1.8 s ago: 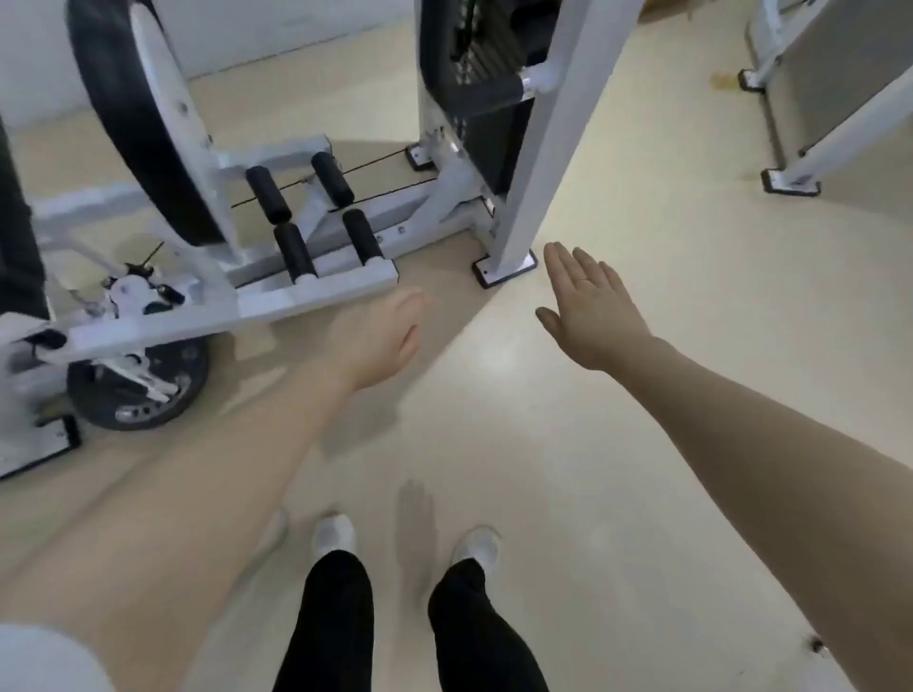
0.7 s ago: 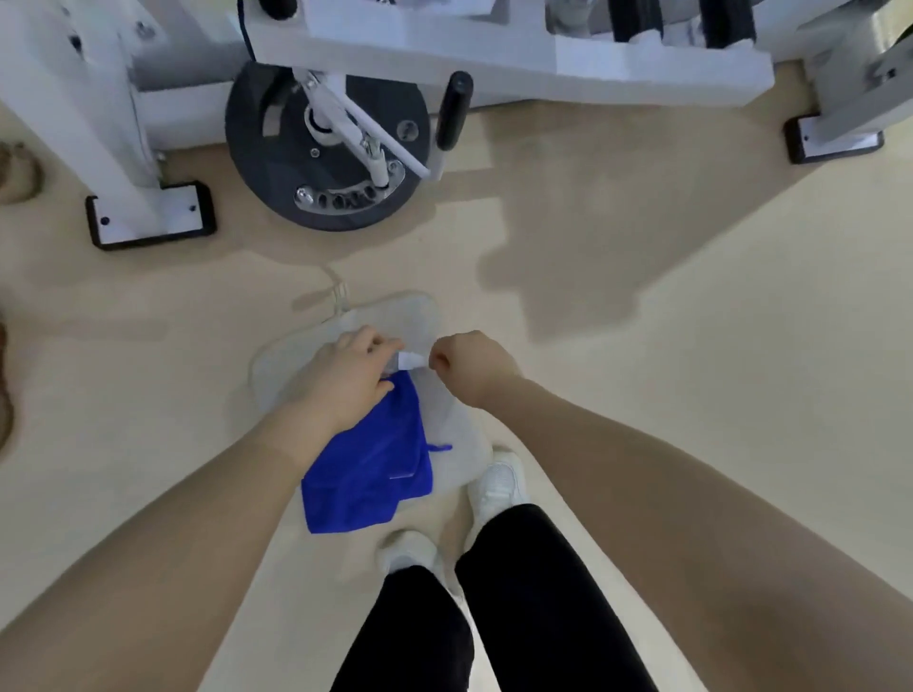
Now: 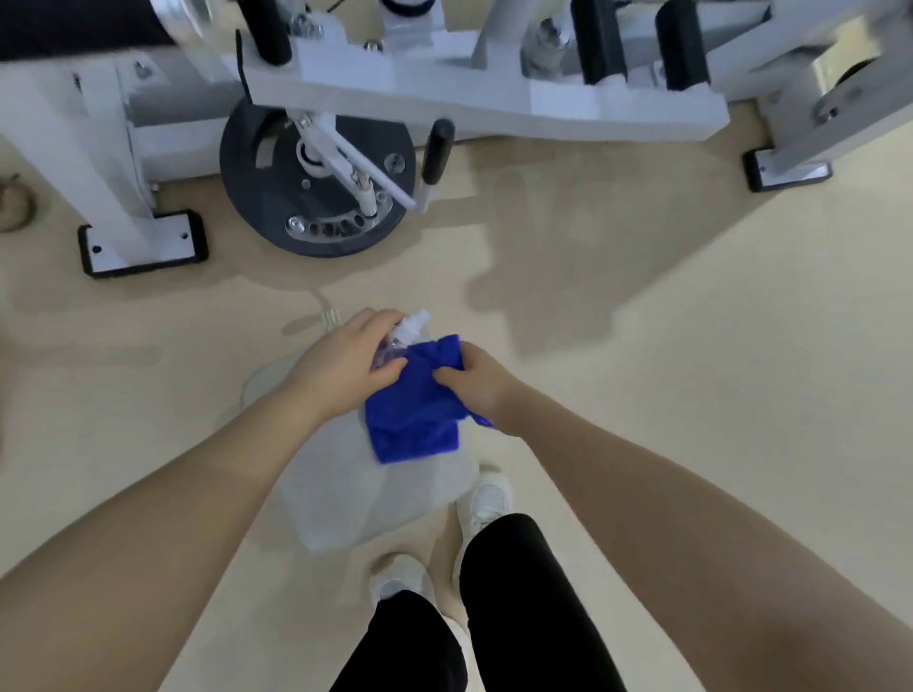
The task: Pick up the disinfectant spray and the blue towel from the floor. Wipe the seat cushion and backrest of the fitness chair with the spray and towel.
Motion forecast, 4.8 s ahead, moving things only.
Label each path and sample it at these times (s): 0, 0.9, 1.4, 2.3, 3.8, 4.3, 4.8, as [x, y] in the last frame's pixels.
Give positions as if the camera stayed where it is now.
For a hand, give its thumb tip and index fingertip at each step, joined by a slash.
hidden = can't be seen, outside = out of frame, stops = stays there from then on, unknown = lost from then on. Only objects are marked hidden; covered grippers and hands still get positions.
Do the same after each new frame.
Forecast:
small spray bottle with white cap: [397, 338] outside hidden hidden outside outside outside
blue towel: [419, 401] hidden hidden hidden outside outside outside
right hand: [439, 374]/[432, 371] outside unknown

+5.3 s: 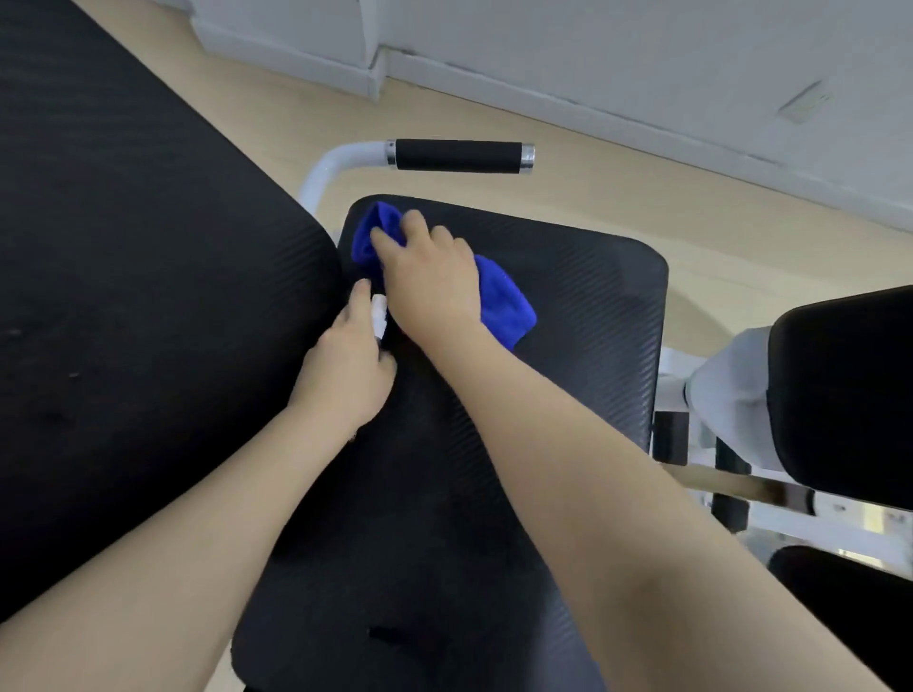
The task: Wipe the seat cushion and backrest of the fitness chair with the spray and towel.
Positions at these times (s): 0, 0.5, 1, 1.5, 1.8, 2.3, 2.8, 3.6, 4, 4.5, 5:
small spray bottle with white cap: [378, 320] [373, 337] [385, 336] [405, 436] [405, 445] hidden hidden [331, 423] [354, 473] [321, 501] [341, 532]
blue towel: [445, 278] [470, 279] [572, 338] [604, 449] [621, 370] [583, 393] [555, 373] [477, 375] [539, 462] [581, 492] [630, 568]
left hand: [386, 343]/[361, 269] [386, 349]/[361, 310] [393, 354]/[373, 317] [382, 457]/[402, 396] [383, 465]/[398, 399] [400, 460]/[417, 412] [353, 379]/[352, 347] [353, 441]/[340, 379] [350, 490]/[367, 424] [306, 521]/[326, 478] [424, 598]/[455, 557]
right hand: [389, 263]/[378, 221] [427, 296]/[408, 259] [530, 331]/[525, 309] [572, 458]/[543, 420] [591, 354]/[570, 316] [550, 374]/[539, 336] [529, 353]/[513, 310] [449, 376]/[413, 344] [513, 476]/[472, 439] [561, 464]/[540, 414] [610, 534]/[594, 480]

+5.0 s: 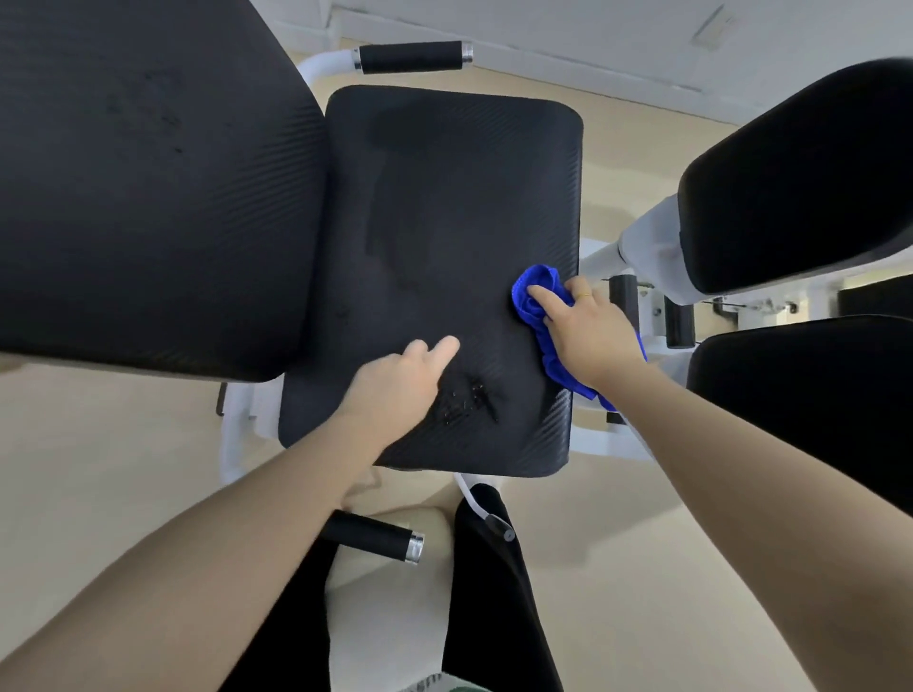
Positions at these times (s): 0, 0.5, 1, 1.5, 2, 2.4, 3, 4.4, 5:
small spray bottle with white cap: [351, 328] [366, 356] [374, 370] [338, 356] [344, 324] [349, 259] [349, 243] [326, 309] [344, 321]
blue towel: [571, 337] [508, 376] [558, 395] [507, 329] [480, 261] [453, 214] [415, 144] [400, 303] [431, 373]
left hand: [419, 366]/[439, 341] [345, 373]/[359, 329] [357, 384]/[371, 343] [334, 372]/[330, 323] [348, 330]/[334, 304] [354, 265]/[337, 227] [359, 249]/[336, 238] [318, 328]/[310, 276] [333, 343]/[337, 293]
right hand: [553, 313]/[539, 280] [489, 390]/[472, 350] [547, 385]/[540, 351] [487, 315]/[480, 296] [467, 241]/[458, 221] [430, 213]/[412, 187] [392, 134]/[379, 116] [360, 293]/[349, 275] [382, 369]/[375, 346]

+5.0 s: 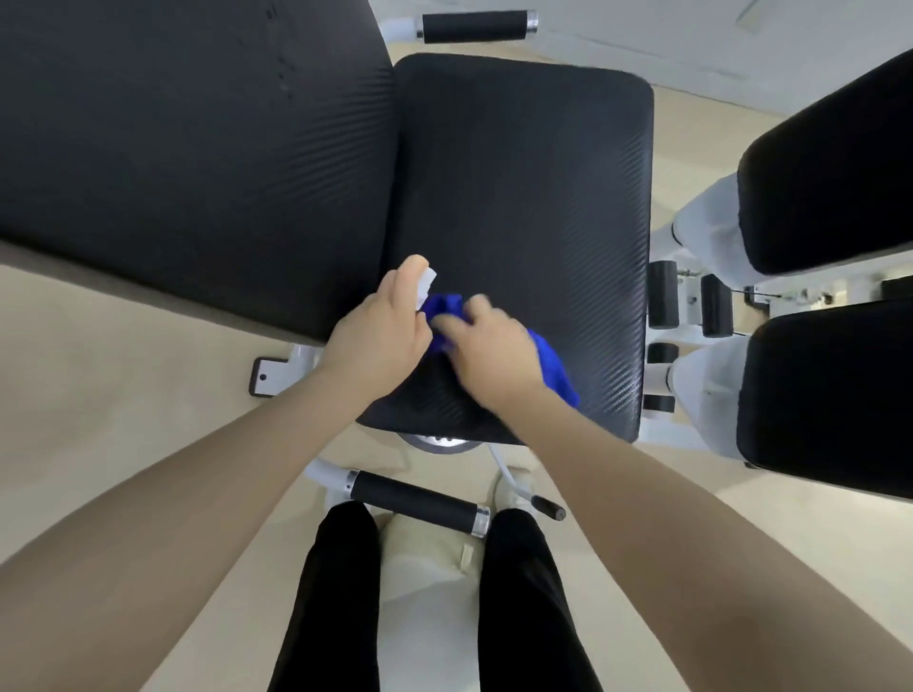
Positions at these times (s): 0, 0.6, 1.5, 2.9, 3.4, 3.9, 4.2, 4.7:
small spray bottle with white cap: [424, 290] [452, 315] [502, 280] [344, 160] outside outside outside outside
blue towel: [499, 348] [588, 317] [605, 261] [514, 230] [317, 178] [334, 96] outside outside
left hand: [413, 313]/[417, 262] [466, 341]/[448, 296] [501, 287]/[506, 234] [272, 238]/[344, 210] [136, 81]/outside outside outside outside
right hand: [450, 343]/[442, 320] [562, 303]/[564, 280] [593, 226]/[589, 211] [474, 135]/[465, 117] [287, 60]/[297, 27] outside outside outside

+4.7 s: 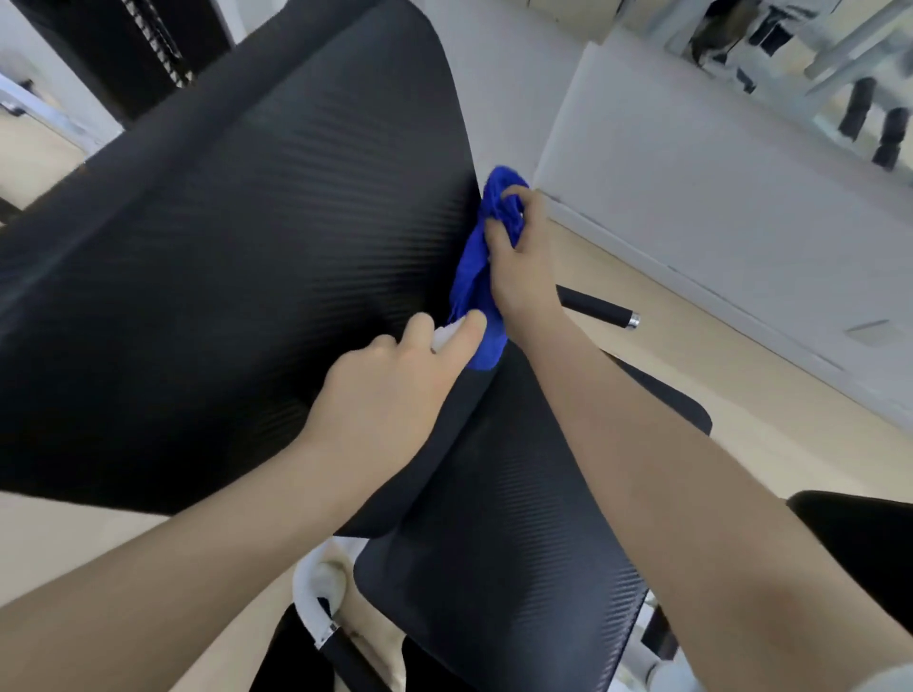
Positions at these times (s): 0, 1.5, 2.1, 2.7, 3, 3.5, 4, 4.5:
small spray bottle with white cap: [444, 337] [406, 483] [324, 402] [333, 412] [288, 394] [354, 281] [223, 337] [248, 332]
blue towel: [484, 271] [548, 446] [397, 381] [417, 353] [425, 341] [496, 362] [392, 236] [417, 193]
left hand: [401, 370]/[449, 311] [364, 547]/[403, 485] [265, 445]/[275, 384] [263, 462]/[296, 391] [253, 422]/[313, 345] [311, 340]/[375, 261] [133, 423]/[138, 322] [125, 439]/[181, 330]
right hand: [497, 221]/[496, 204] [530, 398]/[519, 375] [395, 339]/[390, 304] [421, 319]/[413, 280] [429, 292]/[418, 256] [490, 308]/[474, 289] [389, 176]/[375, 117] [430, 118]/[416, 64]

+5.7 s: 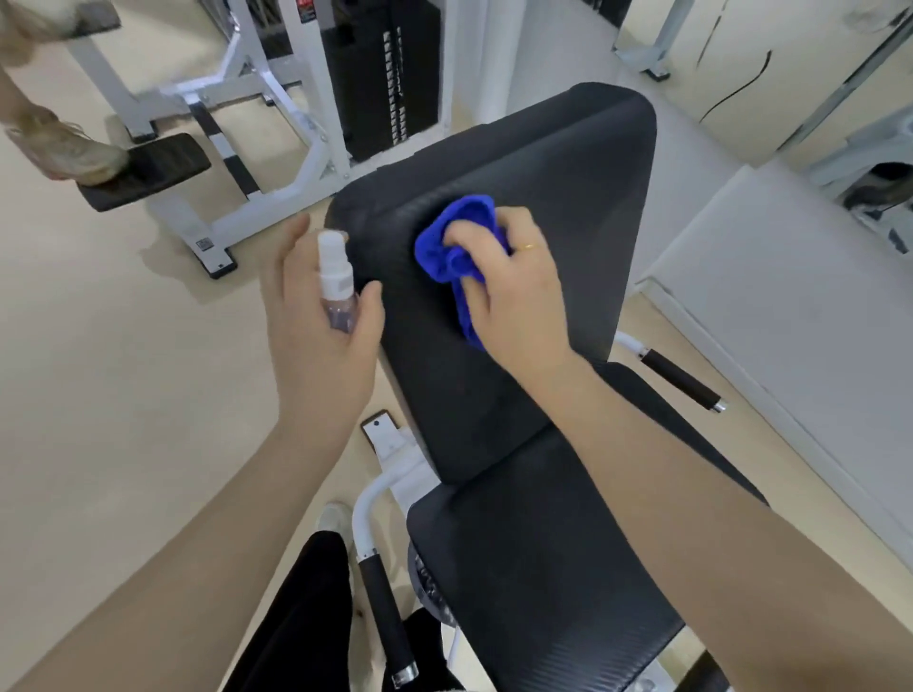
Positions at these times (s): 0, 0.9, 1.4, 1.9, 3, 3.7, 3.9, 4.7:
small spray bottle with white cap: [337, 285] [376, 301] [515, 325] [525, 340] [391, 409] [391, 429] [377, 452] [461, 497]
blue towel: [461, 261] [556, 234] [594, 199] [608, 267] [511, 393] [457, 449] [455, 416] [494, 466]
left hand: [370, 283]/[347, 223] [402, 294]/[390, 229] [520, 316]/[534, 280] [533, 340]/[546, 308] [386, 407]/[411, 394] [376, 411]/[410, 403] [363, 431]/[407, 424] [448, 487]/[462, 480]
right hand: [466, 267]/[445, 237] [565, 206]/[560, 165] [621, 145]/[623, 123] [635, 223]/[637, 207] [534, 360]/[547, 335] [496, 415]/[495, 397] [485, 393]/[484, 375] [529, 432]/[536, 429]

